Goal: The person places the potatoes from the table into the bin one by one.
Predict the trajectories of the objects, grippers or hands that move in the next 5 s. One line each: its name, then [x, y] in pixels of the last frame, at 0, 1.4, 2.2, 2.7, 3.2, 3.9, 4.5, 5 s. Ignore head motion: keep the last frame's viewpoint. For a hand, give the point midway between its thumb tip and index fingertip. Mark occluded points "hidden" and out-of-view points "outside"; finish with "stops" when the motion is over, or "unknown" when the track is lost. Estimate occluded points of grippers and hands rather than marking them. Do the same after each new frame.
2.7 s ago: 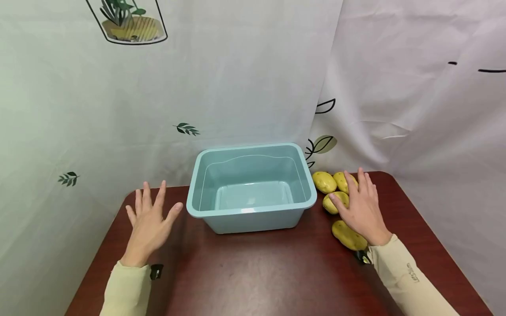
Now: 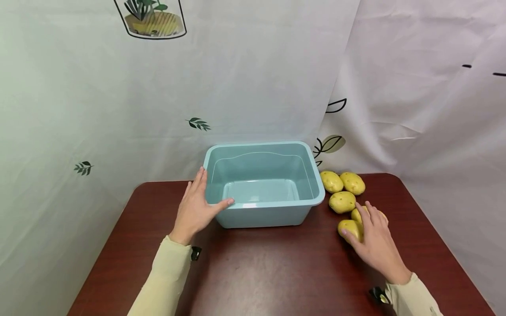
yellow oval potato: [351, 233] [351, 233] [353, 235] [354, 235] [352, 231] [351, 224] [350, 220] [351, 216]
right hand: [348, 220] [356, 238] [356, 239] [356, 240] [354, 236] [352, 229] [352, 225] [352, 221]

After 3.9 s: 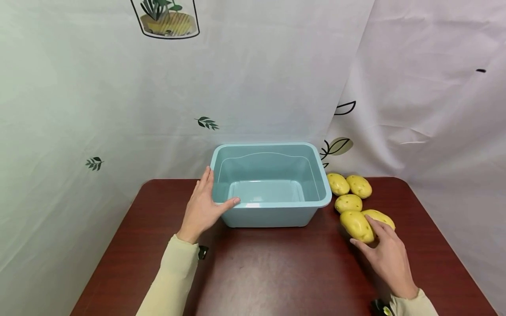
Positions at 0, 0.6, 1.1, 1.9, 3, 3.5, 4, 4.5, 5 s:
yellow oval potato: [357, 226] [357, 222] [358, 219] [359, 212] [352, 198] [346, 194] [338, 187] [332, 183] [323, 179]
right hand: [358, 232] [359, 227] [359, 224] [360, 217] [353, 204] [346, 198] [338, 192] [333, 187] [325, 183]

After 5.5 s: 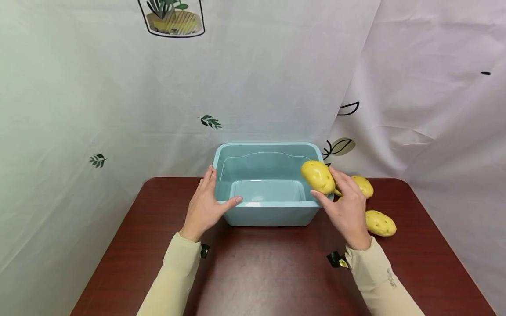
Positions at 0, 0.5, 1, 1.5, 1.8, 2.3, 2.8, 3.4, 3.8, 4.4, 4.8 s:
yellow oval potato: [319, 177] [314, 178] [312, 180] [269, 187] stops
right hand: [319, 181] [313, 182] [311, 183] [311, 187] [312, 187] [320, 188] [330, 189] [342, 191] [350, 194] [358, 197] [362, 199]

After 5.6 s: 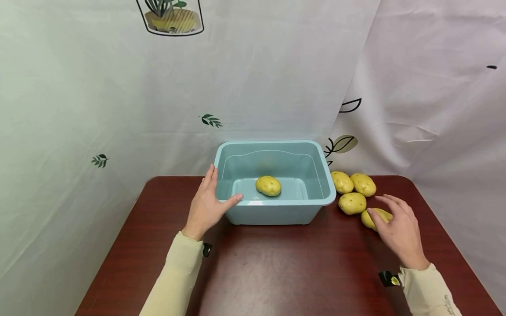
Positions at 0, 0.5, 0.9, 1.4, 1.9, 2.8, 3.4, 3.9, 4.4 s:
right hand: [374, 207] [375, 211] [377, 215] [381, 220] [383, 223] [385, 225] [383, 225] [385, 224] [385, 218]

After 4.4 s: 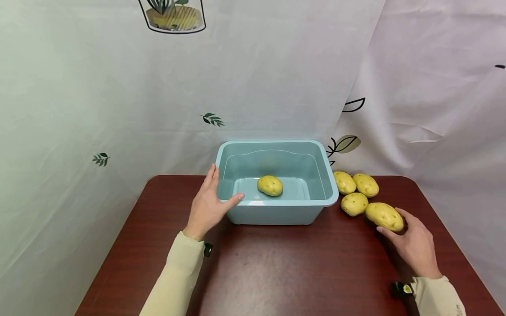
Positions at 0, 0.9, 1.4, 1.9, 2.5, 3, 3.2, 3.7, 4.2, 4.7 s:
long yellow potato: [385, 217] [381, 208] [378, 204] [376, 198] [375, 191] [364, 182] [360, 181] [348, 178] [336, 178] [329, 177]
right hand: [388, 220] [384, 211] [381, 206] [380, 200] [377, 194] [366, 186] [363, 186] [349, 182] [338, 182] [330, 181]

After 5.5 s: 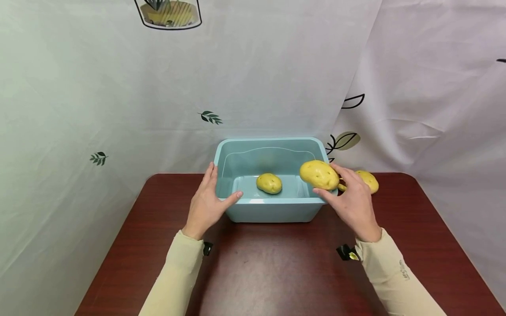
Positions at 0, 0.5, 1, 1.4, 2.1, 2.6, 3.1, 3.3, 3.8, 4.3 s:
long yellow potato: [319, 175] [315, 177] [310, 186] [297, 193] stops
right hand: [321, 179] [316, 181] [316, 183] [322, 182] [335, 179] [344, 181] [348, 184] [349, 186] [350, 191] [349, 196]

